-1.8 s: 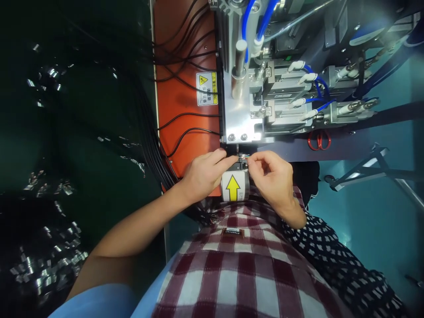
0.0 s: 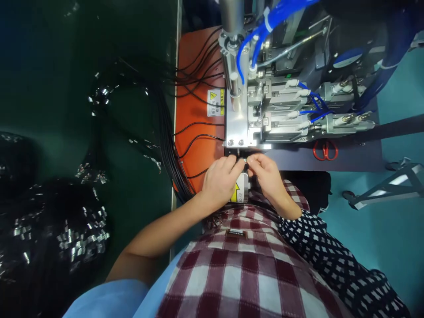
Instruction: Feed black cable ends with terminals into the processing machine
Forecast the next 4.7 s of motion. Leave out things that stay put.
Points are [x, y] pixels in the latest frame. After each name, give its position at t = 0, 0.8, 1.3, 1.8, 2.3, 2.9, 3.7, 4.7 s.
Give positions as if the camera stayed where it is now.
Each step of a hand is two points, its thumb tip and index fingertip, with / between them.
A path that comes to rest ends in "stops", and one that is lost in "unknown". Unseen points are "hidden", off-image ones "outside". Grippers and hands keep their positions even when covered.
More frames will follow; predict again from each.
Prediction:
black cable with colored wire ends: [229, 163] [214, 164] [197, 144] [203, 136] stops
black cable with colored wire ends: hidden hidden hidden [210, 177] [229, 193] [234, 181] [235, 185] [232, 180]
left hand: [235, 170]/[242, 160] [211, 183]/[210, 163] [210, 145]/[216, 129] [188, 170]/[196, 167] [220, 200]/[225, 194] [251, 185]/[253, 184] [257, 190]/[248, 190] [250, 182]/[243, 182]
right hand: [247, 157]/[249, 163] [253, 156]/[250, 162] [270, 162]/[266, 166] [278, 170]/[275, 172] [250, 193]/[249, 189] [265, 184]/[264, 174] [269, 176]/[263, 175] [258, 175]/[257, 178]

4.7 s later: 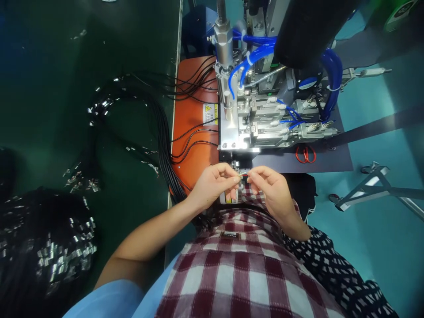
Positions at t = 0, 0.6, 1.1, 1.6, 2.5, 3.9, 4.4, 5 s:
right hand: [249, 173]/[249, 177] [239, 180]/[242, 185] [239, 180]/[239, 185] [243, 177]/[244, 179] [244, 177]/[245, 182] [239, 179]/[241, 181] stops

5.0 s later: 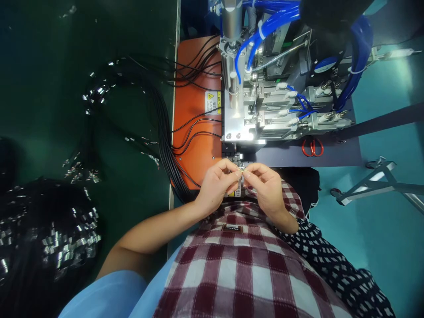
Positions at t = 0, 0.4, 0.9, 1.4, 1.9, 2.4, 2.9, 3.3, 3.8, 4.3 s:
black cable with colored wire ends: [227, 174] [227, 174] [227, 173] [230, 175] [229, 172] [227, 159] stops
left hand: [243, 171]/[236, 174] [243, 171]/[236, 173] [246, 171]/[236, 175] [249, 177]/[246, 175] [249, 172]/[241, 174] [227, 159]/[236, 158] [227, 161]/[237, 156] [229, 161]/[235, 155] [228, 161]/[235, 156] [226, 158]/[236, 156]
right hand: [243, 172]/[245, 176] [242, 173]/[244, 177] [246, 170]/[245, 174] [245, 171]/[247, 180] [247, 171]/[249, 180] [244, 154]/[246, 159] [242, 154]/[246, 159] [242, 153]/[246, 159] [243, 154]/[245, 159] [245, 154]/[245, 155]

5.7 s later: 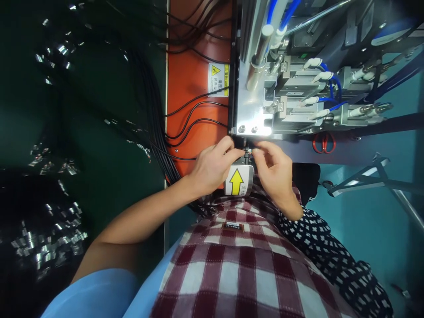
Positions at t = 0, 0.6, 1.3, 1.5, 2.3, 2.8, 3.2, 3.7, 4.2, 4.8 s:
black cable with colored wire ends: [232, 155] [232, 155] [231, 155] [232, 155] [232, 154] [231, 155] [232, 154] [218, 152] [219, 152] [203, 123]
left hand: [236, 155]/[242, 153] [236, 157]/[243, 155] [235, 155]/[243, 154] [235, 156]/[243, 154] [235, 161]/[242, 153] [234, 163]/[242, 154] [237, 161]/[246, 152] [211, 175]/[217, 156] [213, 170]/[215, 150] [211, 137]/[217, 119]
right hand: [255, 151]/[254, 146] [251, 148]/[249, 151] [256, 152]/[255, 156] [252, 159]/[251, 163] [257, 152]/[255, 157] [254, 147]/[255, 155] [253, 147]/[254, 155] [254, 147]/[253, 154] [253, 147]/[253, 154] [273, 156]/[270, 162]

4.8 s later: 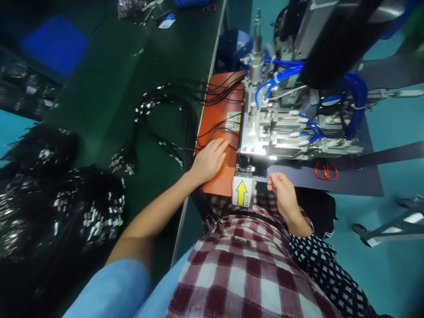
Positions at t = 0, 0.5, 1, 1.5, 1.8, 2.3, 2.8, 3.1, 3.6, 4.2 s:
black cable with colored wire ends: hidden [198, 185] [225, 179] [239, 195] [243, 195] [244, 189] [244, 187] [244, 191] [244, 186] [243, 186]
left hand: [223, 157]/[229, 145] [195, 185]/[192, 192] [204, 174]/[205, 174] [241, 199]/[249, 192] [257, 200]/[257, 204] [262, 194]/[255, 197] [264, 193]/[256, 189] [260, 194]/[258, 196] [260, 188]/[258, 191] [259, 188]/[257, 192]
right hand: [271, 175]/[270, 181] [282, 179]/[281, 184] [265, 192]/[264, 178] [251, 200]/[250, 193] [262, 197]/[261, 193] [267, 191]/[268, 194] [261, 190]/[261, 193] [267, 192]/[260, 185] [263, 188]/[260, 190] [259, 191]/[260, 193]

